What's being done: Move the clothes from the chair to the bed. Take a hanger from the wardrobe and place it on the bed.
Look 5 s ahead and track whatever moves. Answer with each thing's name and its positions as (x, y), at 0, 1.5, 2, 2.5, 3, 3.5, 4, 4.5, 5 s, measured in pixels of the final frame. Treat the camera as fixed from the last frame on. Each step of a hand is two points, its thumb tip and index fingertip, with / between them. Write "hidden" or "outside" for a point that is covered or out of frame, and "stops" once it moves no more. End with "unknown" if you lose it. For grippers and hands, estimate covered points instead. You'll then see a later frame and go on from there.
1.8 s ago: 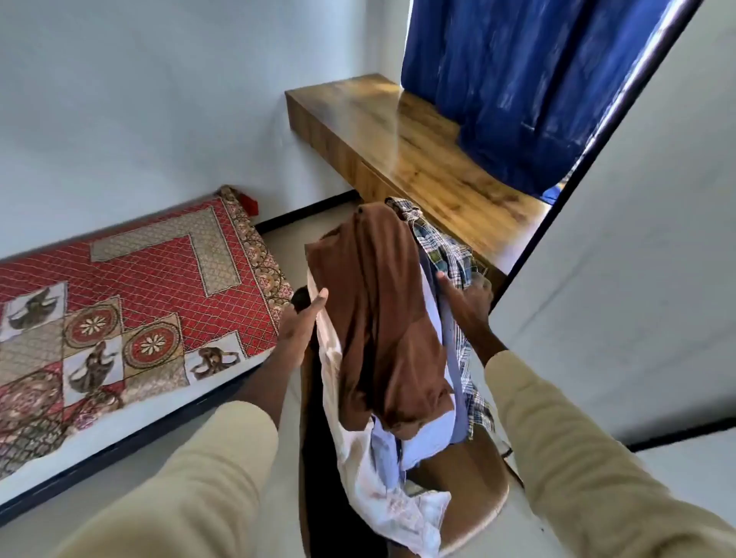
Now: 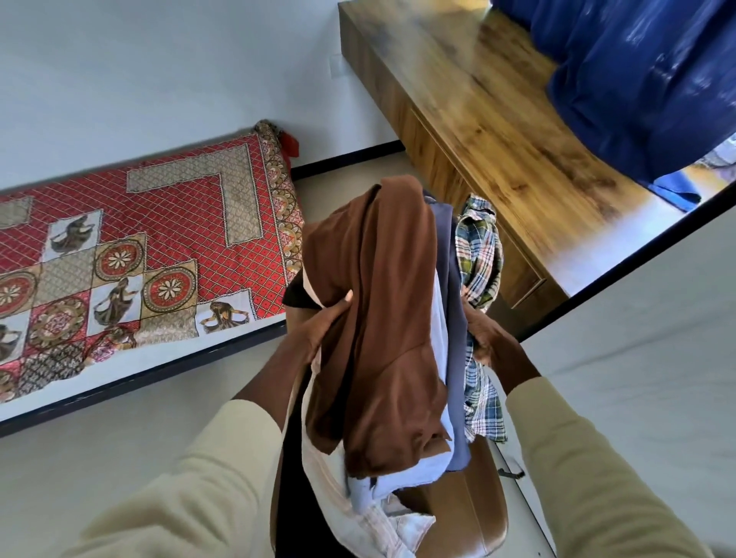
pile of mixed clothes: (420, 368) hidden hidden outside outside outside outside hidden hidden
brown polo shirt: (377, 328) hidden hidden outside outside outside outside hidden hidden

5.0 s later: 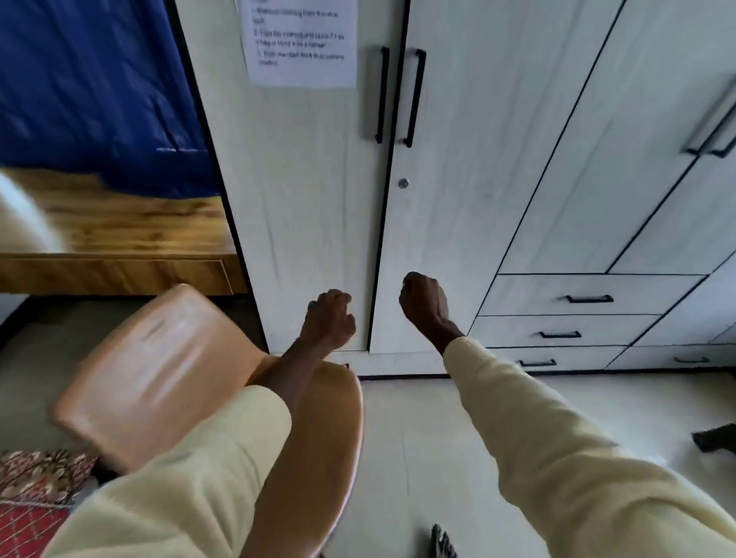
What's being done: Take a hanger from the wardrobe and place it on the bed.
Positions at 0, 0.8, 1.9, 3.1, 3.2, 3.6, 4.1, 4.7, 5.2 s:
light wood wardrobe door: (483, 161) (527, 96) (606, 189) (606, 189) (606, 189) (606, 189) (606, 189) (731, 156) (711, 162)
bunch of colorful plastic hangers: hidden hidden (470, 126) (448, 136) (447, 141) (452, 171) (457, 226) (524, 278) (538, 294)
left hand: (349, 316)/(347, 300) (385, 167)/(384, 160) (451, 181)/(459, 181) (442, 148)/(430, 149) (443, 156)/(431, 157) (438, 187)/(436, 192) (437, 225)/(437, 227) (508, 266)/(487, 280) (522, 277)/(508, 291)
right hand: (414, 295)/(408, 297) (423, 103)/(414, 115) (493, 165)/(487, 161) (454, 134)/(474, 130) (454, 134)/(480, 134) (450, 183)/(453, 184) (454, 234)/(462, 237) (716, 185)/(733, 182) outside/(720, 179)

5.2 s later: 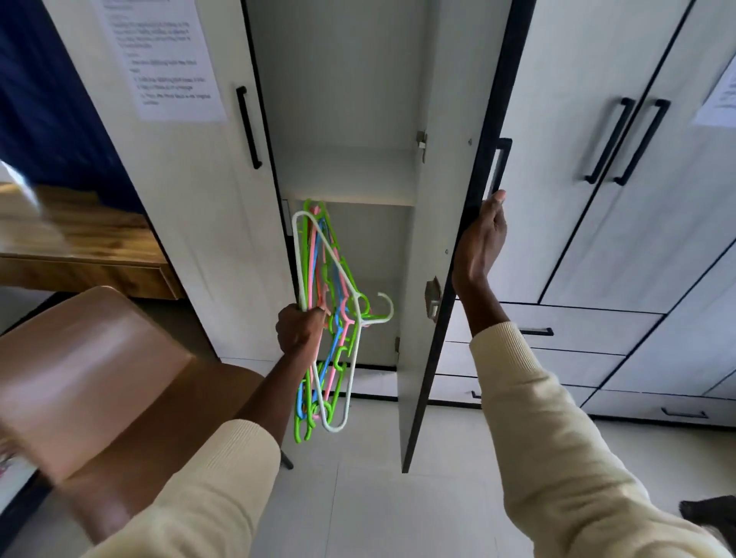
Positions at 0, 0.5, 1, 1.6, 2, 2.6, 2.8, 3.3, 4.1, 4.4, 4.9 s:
light wood wardrobe door: (454, 196) (348, 156) (343, 145) (349, 149) (348, 152) (343, 142) (348, 140) (351, 136) (291, 254) hidden hidden
bunch of colorful plastic hangers: (324, 320) (237, 297) (207, 261) (183, 299) (175, 328) (217, 262) (224, 260) (223, 255) (41, 404) outside outside
left hand: (324, 302)/(316, 315) (233, 293)/(227, 298) (201, 262)/(199, 263) (172, 292)/(171, 300) (166, 326)/(166, 331) (210, 257)/(208, 262) (218, 254)/(217, 260) (216, 249)/(214, 253) (10, 418)/outside outside outside
right hand: (500, 195)/(465, 213) (286, 163)/(283, 191) (268, 133)/(263, 152) (266, 190)/(277, 181) (272, 153)/(289, 151) (284, 160)/(278, 164) (274, 147)/(272, 164) (272, 140)/(271, 159) (85, 310)/(99, 348) outside outside

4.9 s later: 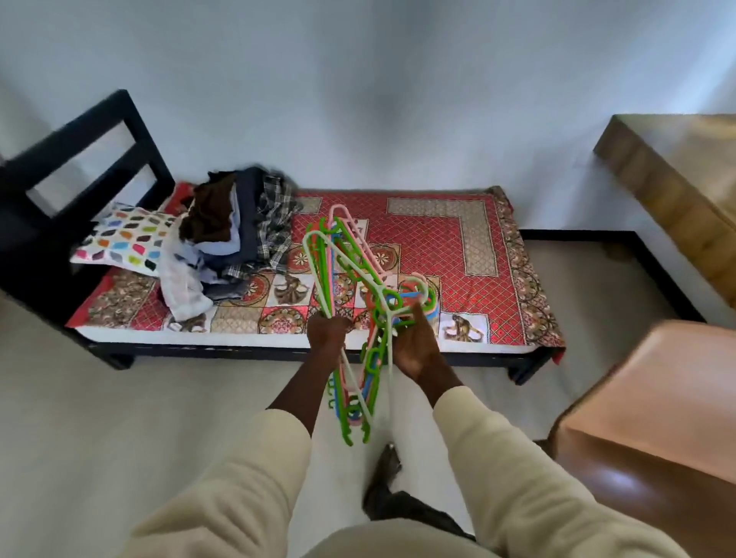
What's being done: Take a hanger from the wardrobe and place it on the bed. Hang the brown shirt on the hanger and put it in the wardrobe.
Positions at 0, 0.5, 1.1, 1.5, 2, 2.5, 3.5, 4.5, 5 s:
bunch of colorful plastic hangers: (362, 316) (369, 237) (431, 205) (483, 202) (498, 224) (488, 232) stops
left hand: (352, 322)/(345, 325) (361, 247)/(356, 251) (413, 194)/(407, 199) (453, 199)/(447, 199) (456, 225)/(452, 226) (439, 210)/(438, 211) (241, 225)/(244, 230) (221, 203)/(222, 200) (174, 201)/(171, 205)
right hand: (406, 301)/(383, 311) (373, 238)/(373, 241) (425, 200)/(434, 203) (474, 207)/(482, 202) (489, 234)/(495, 233) (463, 216)/(461, 214) (280, 205)/(279, 208) (244, 205)/(245, 210) (237, 214)/(238, 215)

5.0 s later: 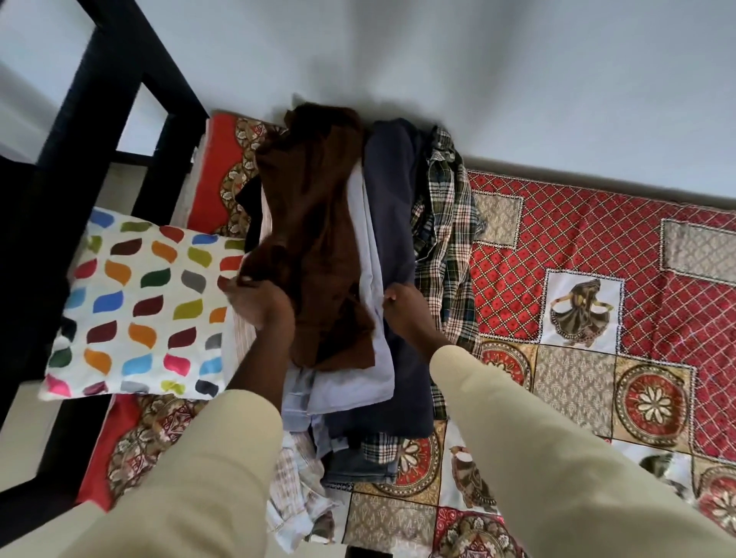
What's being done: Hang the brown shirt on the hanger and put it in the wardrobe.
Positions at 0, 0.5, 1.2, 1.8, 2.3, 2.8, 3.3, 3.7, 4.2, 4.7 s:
brown polo shirt: (313, 236) (306, 241) (307, 268) outside outside outside outside hidden outside outside
left hand: (244, 282)/(232, 280) (307, 296)/(268, 272) (330, 266)/(333, 280) outside unknown
right hand: (388, 304)/(387, 306) (369, 282)/(382, 295) (351, 317)/(347, 272) unknown

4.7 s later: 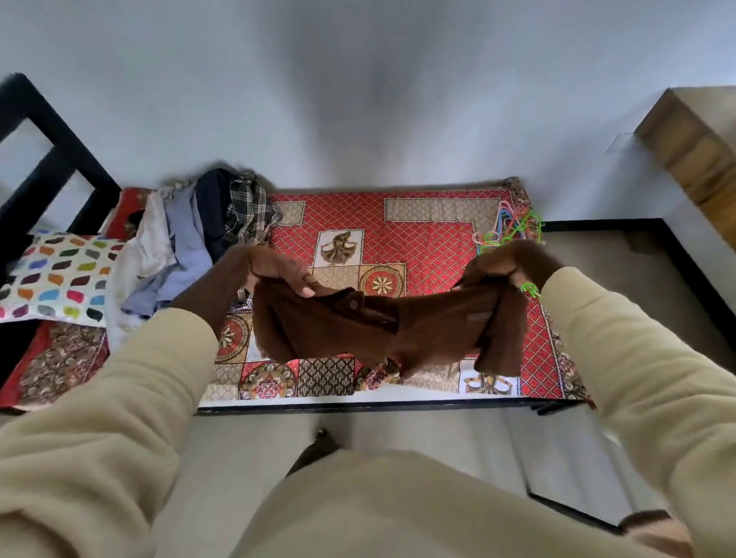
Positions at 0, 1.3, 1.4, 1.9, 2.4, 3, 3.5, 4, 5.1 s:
brown polo shirt: (391, 331) (386, 308) (386, 310) (374, 291) stops
green plastic hanger: hidden (528, 257) (528, 257) (528, 257) (528, 257) (528, 257) (528, 257) (526, 253) (386, 247)
left hand: (306, 300)/(316, 306) (344, 237)/(341, 236) (346, 247)/(343, 243) (361, 276)/(363, 270) (371, 272)/(377, 269) (433, 260)/(435, 257) (478, 248)/(480, 242) (471, 242)/(475, 239) (383, 224)/(378, 223)
right hand: (465, 294)/(463, 304) (424, 240)/(426, 242) (419, 247)/(423, 244) (397, 275)/(395, 270) (379, 270)/(385, 270) (459, 261)/(457, 262) (506, 256)/(509, 257) (520, 246)/(522, 245) (403, 229)/(400, 232)

